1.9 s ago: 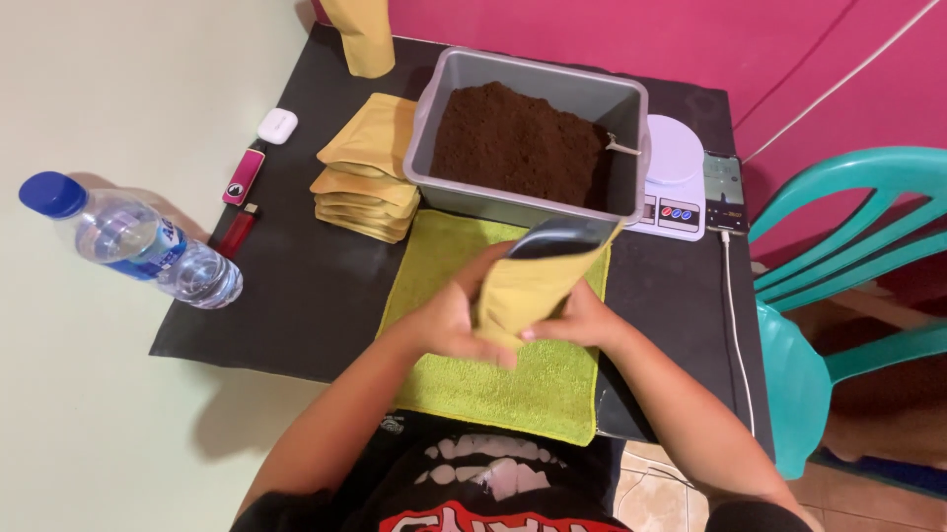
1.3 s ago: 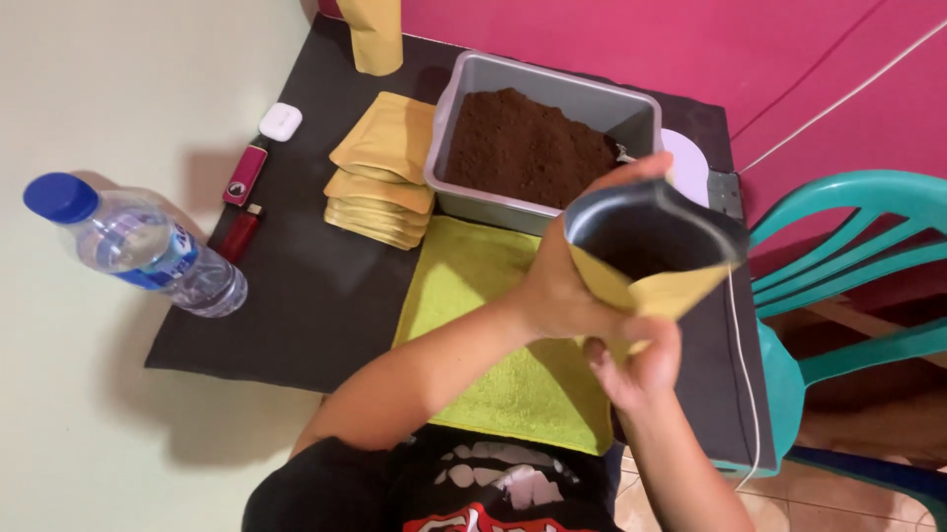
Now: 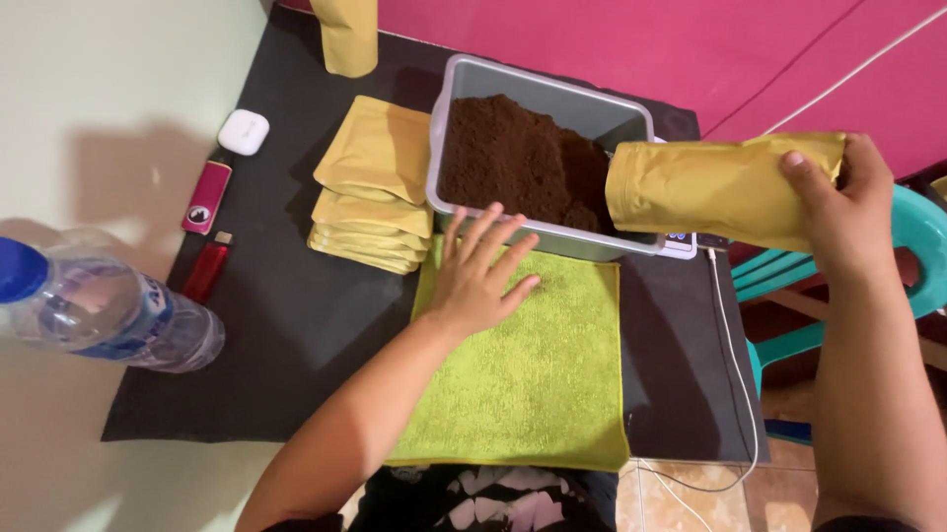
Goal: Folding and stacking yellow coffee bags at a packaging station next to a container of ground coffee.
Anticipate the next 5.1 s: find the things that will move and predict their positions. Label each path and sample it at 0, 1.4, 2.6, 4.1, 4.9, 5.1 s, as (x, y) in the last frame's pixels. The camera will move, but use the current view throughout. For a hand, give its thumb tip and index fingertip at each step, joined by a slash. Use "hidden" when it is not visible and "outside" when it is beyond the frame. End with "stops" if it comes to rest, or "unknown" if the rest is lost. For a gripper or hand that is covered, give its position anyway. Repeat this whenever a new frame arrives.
yellow coffee pouch: (725, 189) (604, 93) (587, 90) (651, 95) (717, 63) (685, 70)
left hand: (536, 275)/(536, 234) (539, 277)/(541, 253) (544, 278)/(544, 250) (628, 69)/(637, 62) (619, 96)/(619, 58) (607, 106)/(617, 103)
right hand: (793, 155)/(808, 157) (626, 1)/(633, 15) (636, 71)/(644, 18) (683, 108)/(693, 92) (719, 108)/(718, 108) (693, 107)/(693, 105)

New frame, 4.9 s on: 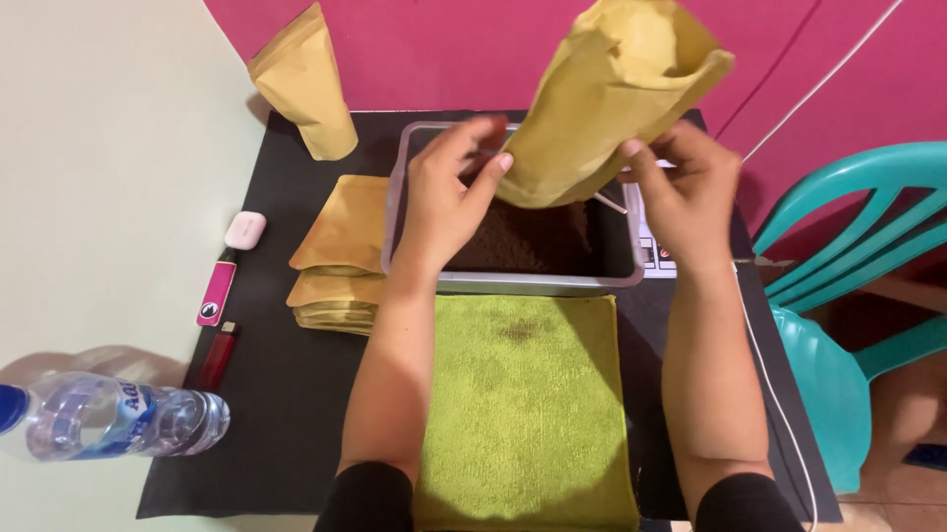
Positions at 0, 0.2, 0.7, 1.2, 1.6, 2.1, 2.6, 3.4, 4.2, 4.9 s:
yellow coffee pouch: (607, 100) (580, 112) (598, 107) (629, 80) (639, 76) (683, 71) (686, 73) (639, 84) (665, 77) (577, 144)
left hand: (508, 156)/(499, 121) (507, 165)/(514, 161) (501, 161)/(501, 154) (507, 189)/(513, 177) (543, 176)/(498, 109) (519, 151)/(541, 162) (564, 189)/(560, 185) (549, 153)/(540, 149) (538, 160)/(500, 143) (554, 171)/(514, 101)
right hand: (631, 140)/(632, 140) (607, 143)/(607, 141) (628, 142)/(629, 143) (633, 142)/(634, 131) (620, 137)/(622, 128) (667, 129)/(670, 129) (676, 133)/(680, 122) (636, 146)/(640, 133) (656, 134)/(660, 113) (639, 154)/(621, 141)

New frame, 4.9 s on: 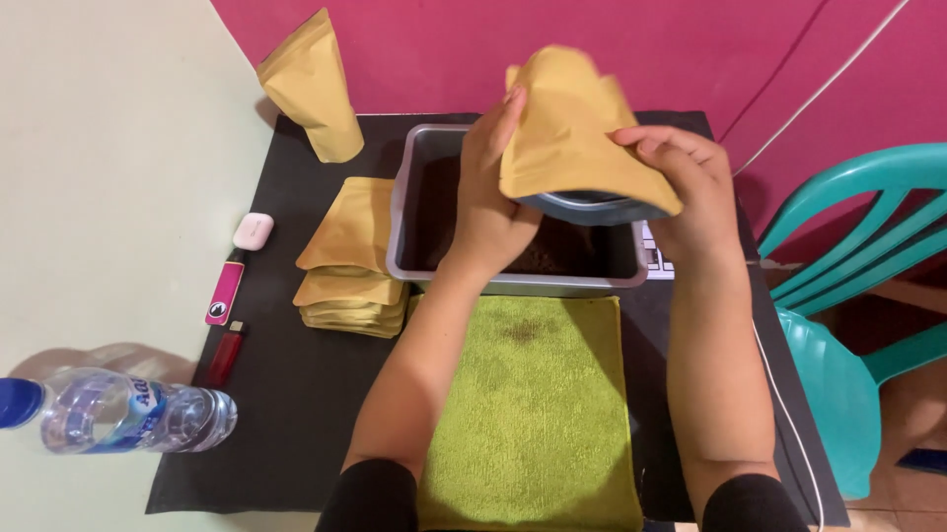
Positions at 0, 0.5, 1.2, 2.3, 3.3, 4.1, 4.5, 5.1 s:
yellow coffee pouch: (577, 140) (574, 159) (611, 81) (522, 394) (506, 386) stops
left hand: (555, 167)/(515, 97) (564, 187)/(520, 100) (575, 185)/(546, 178) (489, 407)/(486, 352) (574, 490)/(564, 438) (579, 494)/(570, 446) (578, 496)/(565, 457) (574, 497)/(568, 448)
right hand: (639, 150)/(620, 137) (661, 154)/(613, 142) (586, 212)/(600, 181) (579, 391)/(577, 371) (583, 472)/(570, 424) (570, 474)/(572, 424) (574, 462)/(572, 411) (566, 428)/(576, 395)

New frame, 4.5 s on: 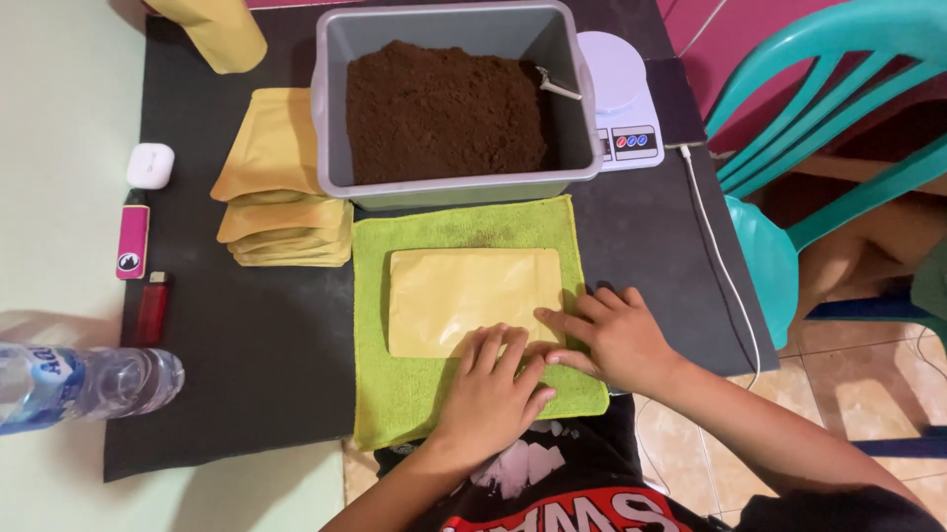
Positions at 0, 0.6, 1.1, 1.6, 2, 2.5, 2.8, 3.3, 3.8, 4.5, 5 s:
yellow coffee pouch: (475, 301) (473, 302) (466, 308) (468, 304) (471, 299) (474, 303) (483, 325) (414, 300) (179, 142) (271, 117) hidden
stack of yellow pouches: (281, 180) (281, 180) (281, 180) (281, 180) (281, 180) (281, 180) (281, 180) (281, 180) (281, 180) (281, 180) (301, 178)
left hand: (554, 389)/(539, 356) (551, 391)/(541, 348) (548, 398)/(532, 358) (553, 393)/(543, 342) (555, 386)/(542, 338) (558, 390)/(546, 345) (529, 393)/(533, 375) (334, 360)/(326, 325) (201, 151)/(49, 150) (210, 92)/(209, 138) (307, 135)/(261, 142)
right hand: (548, 359)/(541, 313) (536, 330)/(543, 298) (509, 295)/(523, 277) (531, 334)/(527, 264) (532, 306)/(537, 266) (529, 256)/(536, 249) (536, 322)/(534, 267) (614, 275)/(566, 252) (577, 292)/(550, 256) (568, 298)/(542, 269) (564, 296)/(537, 267)

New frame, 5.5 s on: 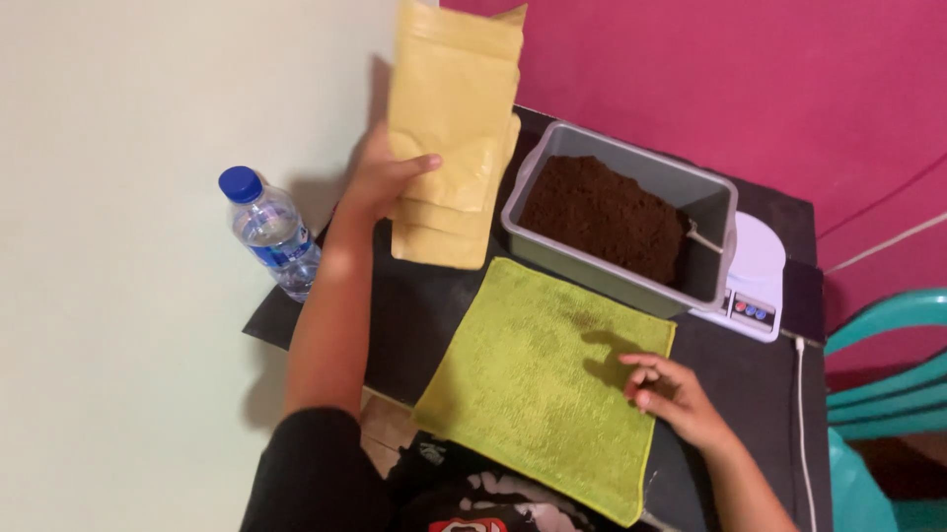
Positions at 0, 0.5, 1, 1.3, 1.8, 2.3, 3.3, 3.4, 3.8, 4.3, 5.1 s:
stack of yellow pouches: (451, 140) (586, 325) (572, 333) (574, 340) (571, 316) (553, 364) (592, 320) (583, 323) (598, 331) (634, 362) (744, 310)
left hand: (442, 160)/(429, 115) (556, 345)/(515, 276) (537, 358)/(524, 317) (550, 365)/(535, 316) (530, 365)/(530, 344) (493, 382)/(509, 336) (524, 387)/(534, 358) (528, 407)/(545, 369) (530, 391)/(544, 363) (567, 378)/(569, 363) (558, 232)/(557, 216)
right hand: (636, 395)/(622, 360) (578, 377)/(621, 295) (597, 343)/(571, 338) (548, 406)/(560, 344) (548, 385)/(560, 339) (565, 369)/(569, 343) (572, 405)/(571, 344) (565, 399)/(562, 338) (564, 404)/(558, 346) (673, 382)/(648, 355) (902, 293)/(865, 303)

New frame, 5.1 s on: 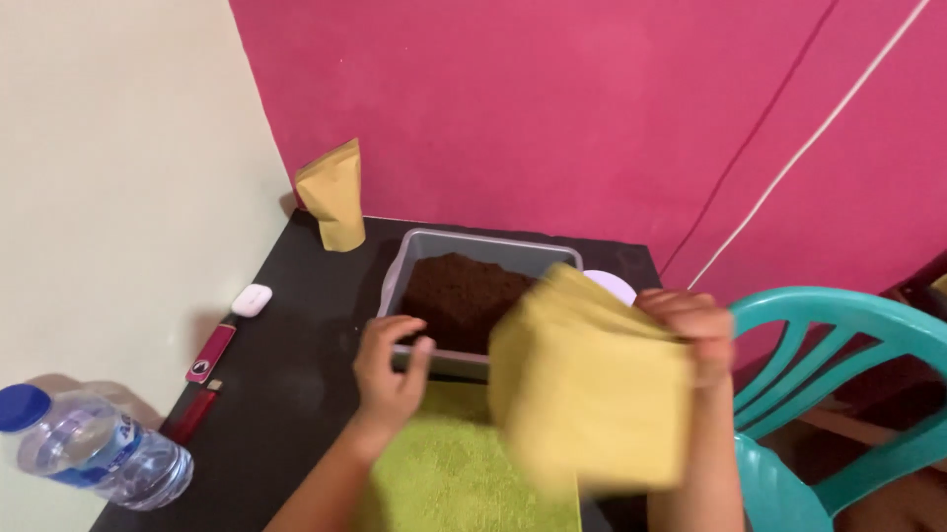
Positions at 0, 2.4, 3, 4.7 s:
stack of yellow pouches: (592, 384) (694, 418) (694, 436) (667, 412)
left hand: (428, 342)/(424, 325) (408, 335)/(408, 329) (410, 335)/(410, 333) (332, 303)/(295, 280)
right hand: (693, 341)/(683, 347) (666, 374)/(659, 352) (699, 391)/(714, 387) (410, 189)/(401, 182)

